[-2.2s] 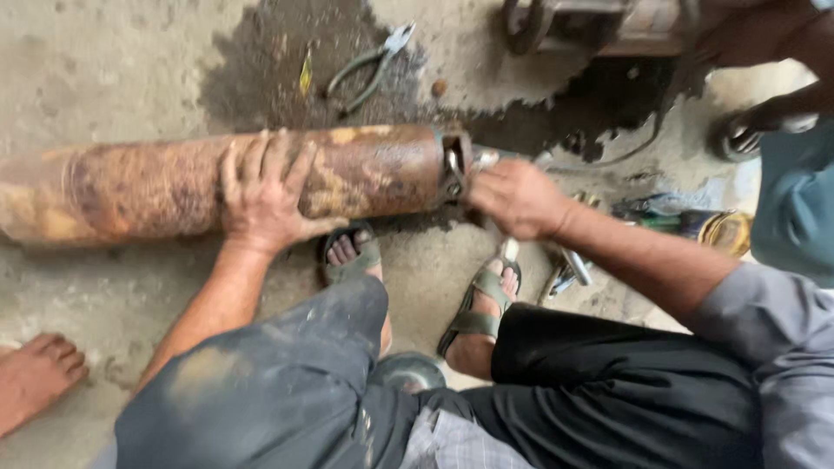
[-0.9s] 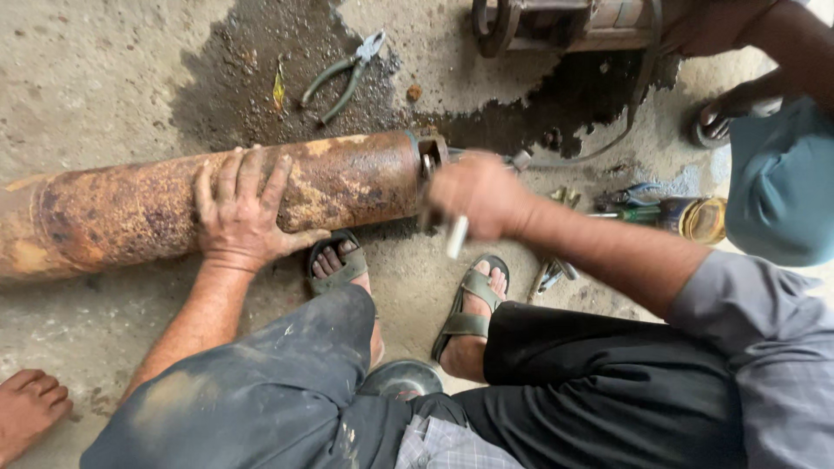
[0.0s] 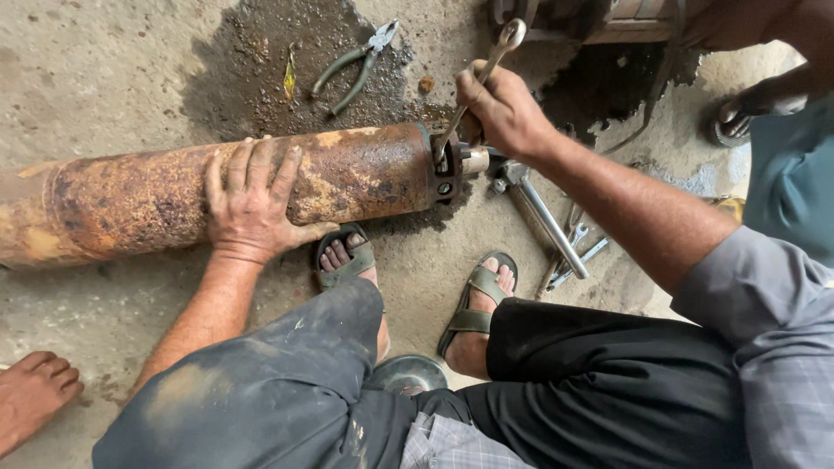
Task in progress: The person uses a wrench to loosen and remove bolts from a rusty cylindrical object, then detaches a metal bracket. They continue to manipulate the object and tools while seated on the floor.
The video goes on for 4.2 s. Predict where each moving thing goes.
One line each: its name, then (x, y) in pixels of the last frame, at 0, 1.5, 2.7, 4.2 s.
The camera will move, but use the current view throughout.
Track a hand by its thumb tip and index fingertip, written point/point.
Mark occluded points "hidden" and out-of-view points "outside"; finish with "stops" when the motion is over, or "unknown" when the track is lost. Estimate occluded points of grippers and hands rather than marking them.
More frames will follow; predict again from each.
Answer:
rusty cylindrical pump motor: (228, 193) (224, 190) (269, 160) (229, 180)
steel combination wrench: (477, 86) (456, 189) (479, 301) (563, 233)
left hand: (334, 230)/(295, 147) (331, 227)/(290, 141) (427, 145)/(429, 129) (429, 141)/(420, 132)
right hand: (461, 83)/(467, 110) (443, 200)/(451, 196) (467, 326)/(455, 305) (540, 263)/(563, 250)

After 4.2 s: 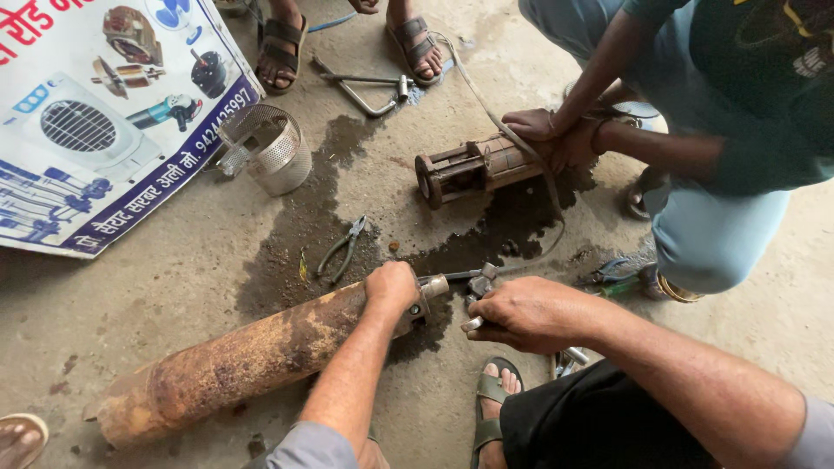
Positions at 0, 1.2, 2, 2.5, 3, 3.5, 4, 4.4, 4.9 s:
right hand: (475, 341)/(493, 328) (472, 333)/(471, 319) (473, 333)/(476, 319) (473, 334)/(473, 317) (477, 336)/(479, 319) stops

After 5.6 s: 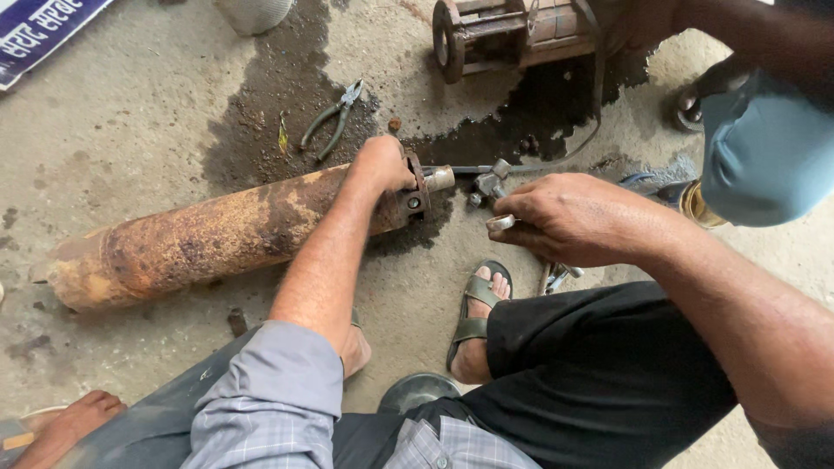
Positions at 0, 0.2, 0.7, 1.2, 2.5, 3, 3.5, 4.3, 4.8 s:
rusty cylindrical pump motor: (237, 233) (238, 233) (238, 231) (238, 231) (235, 232) (222, 196) (222, 183) (214, 186) (223, 180)
steel combination wrench: (507, 220) (506, 221) (515, 230) (509, 209) (518, 197) (494, 164) (415, 108) (420, 173) (526, 96)
green-handled pliers: (334, 117) (334, 117) (334, 117) (359, 98) (416, 341) stops
left hand: (408, 177)/(397, 169) (400, 156)/(397, 158) (336, 162)/(309, 151) (357, 143)/(350, 139) (402, 241)/(415, 177) (397, 187)/(380, 115) (397, 194)/(377, 104) (393, 194)/(387, 104) (391, 179)/(399, 112)
right hand: (495, 241)/(494, 219) (495, 243)/(494, 220) (506, 252)/(515, 235) (506, 225)/(509, 211) (499, 214)/(497, 202) (483, 154)/(488, 161) (412, 91)/(420, 107) (443, 212)/(439, 205) (515, 109)/(517, 128)

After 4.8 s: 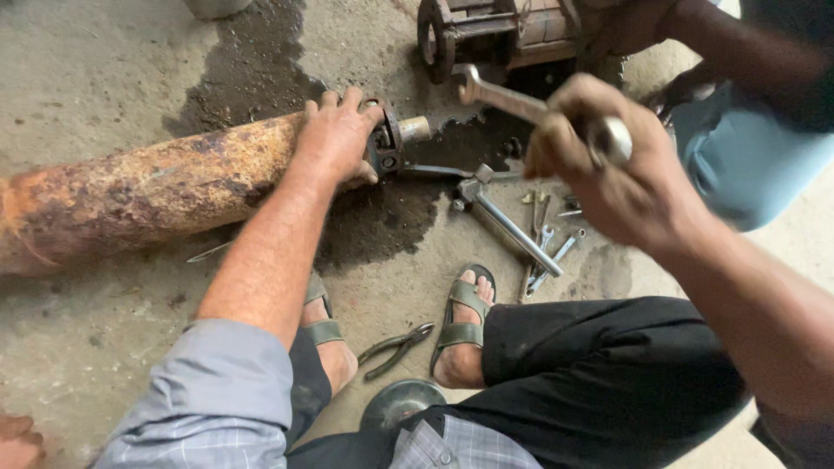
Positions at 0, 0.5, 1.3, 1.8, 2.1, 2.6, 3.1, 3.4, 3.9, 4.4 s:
rusty cylindrical pump motor: (182, 185) (187, 183) (200, 177) (191, 175) (200, 166) (168, 173) (154, 183) stops
steel combination wrench: (541, 113) (535, 239) (493, 251) (488, 238) (487, 235) (465, 244) (459, 223) (461, 226) (472, 228) (475, 224)
left hand: (371, 182)/(379, 111) (377, 143)/(368, 121) (375, 146)/(354, 117) (373, 147)/(358, 117) (370, 137)/(360, 115) (378, 135)/(365, 112) (384, 134)/(368, 109) (383, 130)/(367, 107) (374, 134)/(362, 109) (375, 139)/(363, 112)
right hand: (531, 128)/(527, 145) (526, 267)/(536, 261) (502, 290)/(484, 260) (487, 273)/(480, 249) (482, 264)/(477, 245) (464, 270)/(464, 258) (450, 249)/(452, 233) (449, 252)/(453, 235) (459, 255)/(462, 238) (460, 252)/(468, 235)

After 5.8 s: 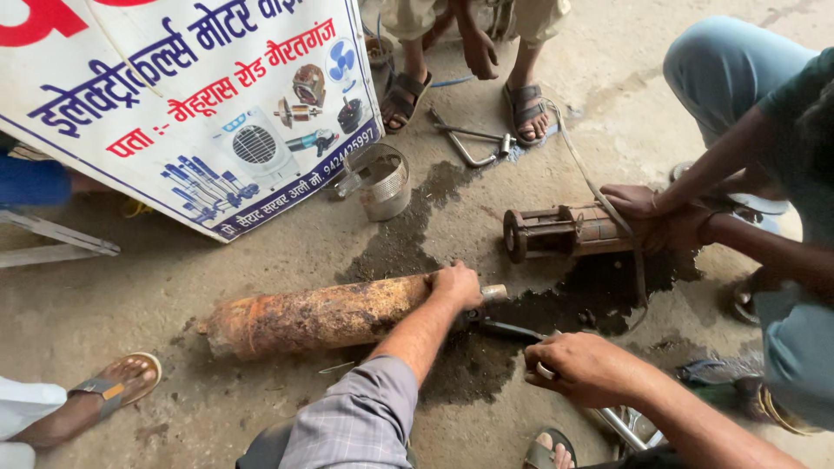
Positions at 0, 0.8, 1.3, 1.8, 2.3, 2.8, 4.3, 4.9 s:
steel combination wrench: (543, 365) (550, 364) (553, 367) (545, 379) (549, 379) stops
right hand: (528, 381)/(537, 371) (531, 388)/(540, 379) (535, 396)/(544, 384) (536, 399)/(541, 390) (537, 402)/(544, 391) (544, 403)/(541, 390) (541, 403)/(546, 392) (544, 402)/(549, 393)

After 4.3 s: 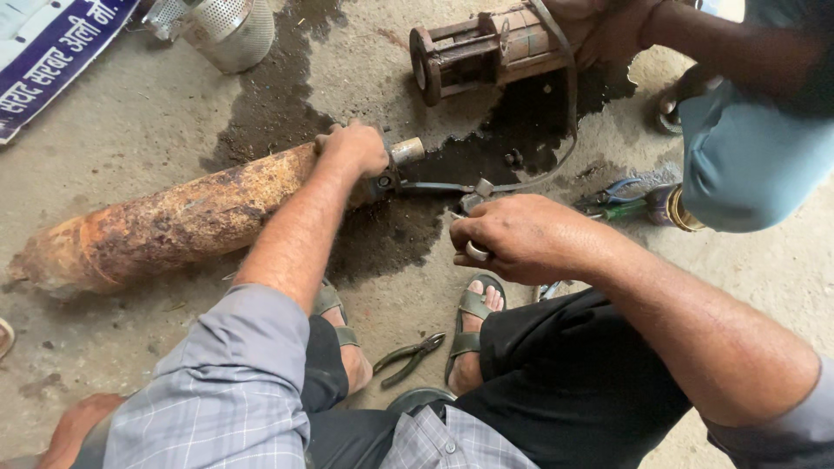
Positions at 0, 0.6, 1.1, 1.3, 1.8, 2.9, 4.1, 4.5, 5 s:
rusty cylindrical pump motor: (202, 216) (202, 218) (202, 220) (202, 219) (207, 220) (201, 164) (208, 156) stops
steel combination wrench: (470, 240) (473, 238) (472, 239) (472, 237) (473, 241) (396, 94) (371, 58) (357, 59) (394, 79)
left hand: (376, 159)/(367, 147) (373, 163)/(369, 150) (377, 165)/(363, 137) (384, 165)/(364, 139) (391, 195)/(362, 116) (347, 113)/(329, 81) (347, 143)/(331, 105) stops
right hand: (461, 265)/(467, 250) (465, 262)/(470, 251) (463, 263)/(471, 250) (464, 262)/(470, 249) (464, 264)/(470, 251) (400, 81)/(401, 98) (360, 51)/(371, 49) (349, 80)/(362, 86) (365, 95)/(373, 110)

